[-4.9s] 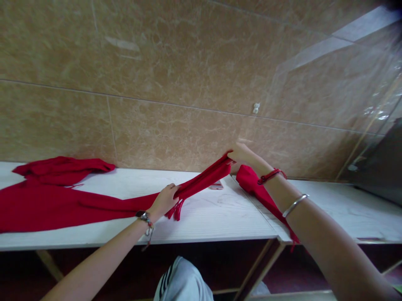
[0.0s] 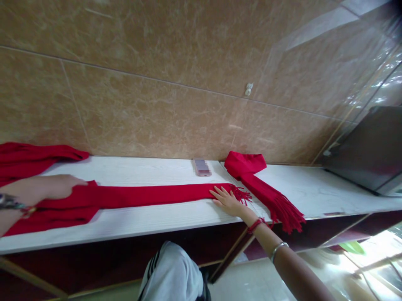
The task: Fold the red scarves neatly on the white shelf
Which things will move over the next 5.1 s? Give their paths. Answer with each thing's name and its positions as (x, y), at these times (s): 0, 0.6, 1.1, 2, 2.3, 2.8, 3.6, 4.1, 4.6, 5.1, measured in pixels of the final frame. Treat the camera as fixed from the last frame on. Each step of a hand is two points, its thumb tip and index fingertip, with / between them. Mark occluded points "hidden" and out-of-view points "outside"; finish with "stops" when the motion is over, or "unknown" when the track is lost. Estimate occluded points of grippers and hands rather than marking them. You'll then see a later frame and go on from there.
red fringed scarf: (110, 197) (113, 196) (115, 197) (107, 194) (95, 189) (97, 189) (135, 192) (144, 192) (134, 196) (86, 198)
right hand: (213, 200)/(209, 191) (239, 191)/(229, 188) (243, 191)/(232, 190) (201, 200)/(197, 197) (190, 201)/(186, 199) (184, 198)/(182, 196) (238, 186)/(231, 177) (241, 194)/(233, 183) (237, 193)/(225, 182) (205, 200)/(199, 191)

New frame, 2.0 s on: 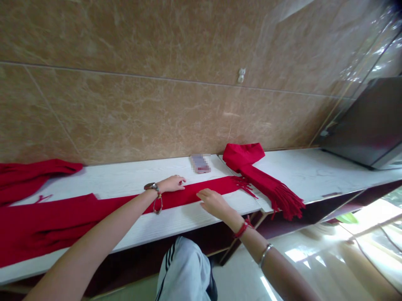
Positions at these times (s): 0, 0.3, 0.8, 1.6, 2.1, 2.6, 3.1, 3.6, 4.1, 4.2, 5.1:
red fringed scarf: (107, 207) (93, 205) (96, 204) (135, 201) (145, 199) (135, 205) (86, 215) (72, 225) (60, 225) (61, 225) (46, 226)
left hand: (184, 190)/(185, 184) (175, 193)/(172, 192) (176, 191)/(174, 191) (223, 170)/(226, 169) (223, 179)/(220, 168) (221, 199)/(219, 186) (155, 211)/(160, 198) (125, 215)/(133, 217) (106, 218)/(123, 218) (101, 220)/(123, 218) (82, 218)/(109, 206)
right hand: (202, 200)/(199, 196) (192, 202)/(188, 200) (186, 200)/(183, 198) (238, 181)/(231, 173) (241, 187)/(233, 178) (238, 188)/(225, 179) (207, 200)/(200, 191) (196, 204)/(192, 205) (200, 202)/(195, 202) (200, 202)/(195, 202) (196, 205)/(189, 205)

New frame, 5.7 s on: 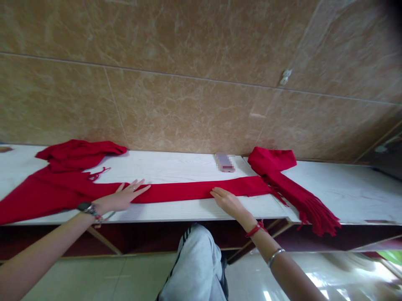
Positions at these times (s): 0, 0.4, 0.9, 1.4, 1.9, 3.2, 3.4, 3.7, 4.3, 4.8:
red fringed scarf: (110, 190) (122, 192) (121, 190) (126, 186) (162, 186) (179, 189) stops
left hand: (122, 202)/(150, 189) (158, 191)/(170, 187) unknown
right hand: (218, 197)/(210, 194) (210, 195)/(204, 190) (198, 194)/(198, 194) (194, 195)/(193, 195) (233, 171)/(227, 168) (272, 183)/(262, 174) (272, 189)/(262, 181) (266, 187)/(256, 180) (256, 182)/(251, 181) (262, 191)/(252, 185)

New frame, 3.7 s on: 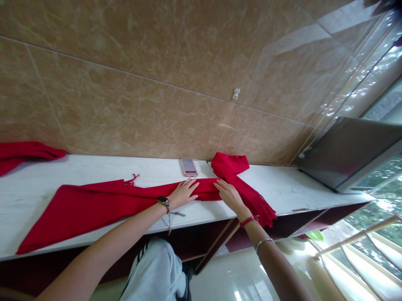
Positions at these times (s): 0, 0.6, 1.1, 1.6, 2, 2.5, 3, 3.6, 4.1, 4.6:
red fringed scarf: (126, 201) (128, 201) (128, 199) (125, 199) (141, 203) (160, 198) (177, 195) (165, 195) (127, 203) (119, 205)
left hand: (196, 197)/(199, 185) (187, 187)/(193, 185) (181, 193)/(195, 190) (184, 202)/(187, 190) (88, 205)/(88, 187) (73, 201)/(81, 188) (116, 204)/(118, 183) (37, 183)/(41, 185) (22, 200)/(34, 185) (83, 193)/(90, 193)
right hand: (222, 191)/(214, 185) (213, 187)/(210, 187) (219, 195)/(211, 190) (204, 193)/(201, 186) (175, 190)/(175, 180) (149, 198)/(142, 194) (152, 195)/(145, 192) (152, 196)/(146, 193) (152, 198)/(146, 194) (170, 196)/(162, 192)

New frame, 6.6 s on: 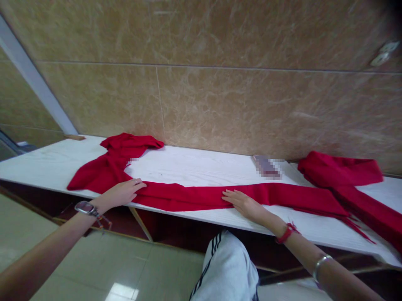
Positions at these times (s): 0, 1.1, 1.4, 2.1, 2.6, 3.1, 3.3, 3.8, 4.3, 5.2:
red fringed scarf: (195, 198) (193, 188) (189, 187) (204, 187) (193, 186) (201, 171) (226, 158) (249, 181) (257, 184) (275, 187)
left hand: (139, 185)/(147, 182) (149, 187)/(163, 184) (161, 181)/(168, 178) (200, 183)/(201, 176) (199, 181)/(198, 178) (209, 164)/(204, 165) (239, 146)/(235, 147) (346, 198)/(326, 178) (280, 193)/(290, 180) (207, 181)/(205, 175)
right hand: (237, 200)/(225, 194) (250, 202)/(238, 193) (247, 201)/(238, 188) (238, 202)/(232, 189) (216, 192)/(211, 187) (218, 174)/(215, 170) (253, 156)/(245, 148) (364, 205)/(341, 188) (372, 203)/(353, 186) (242, 182)/(234, 178)

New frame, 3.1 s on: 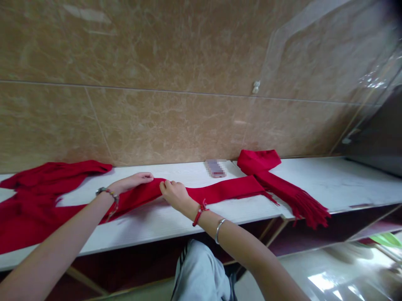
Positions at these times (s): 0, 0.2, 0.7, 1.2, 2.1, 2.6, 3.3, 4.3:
red fringed scarf: (148, 191) (167, 173) (199, 187) (205, 187) (217, 187) (204, 189) (189, 187) (186, 190)
left hand: (156, 181)/(153, 183) (177, 159)/(177, 161) (256, 182)/(247, 170) (222, 191)/(228, 178) (158, 198)/(158, 192) (161, 198)/(163, 193) (118, 181)/(117, 179) (99, 205)/(110, 204)
right hand: (165, 189)/(163, 186) (187, 166)/(181, 161) (268, 184)/(257, 175) (271, 181)/(261, 172) (192, 190)/(186, 188) (201, 174)/(195, 173) (196, 178)/(189, 176) (199, 190)/(192, 191)

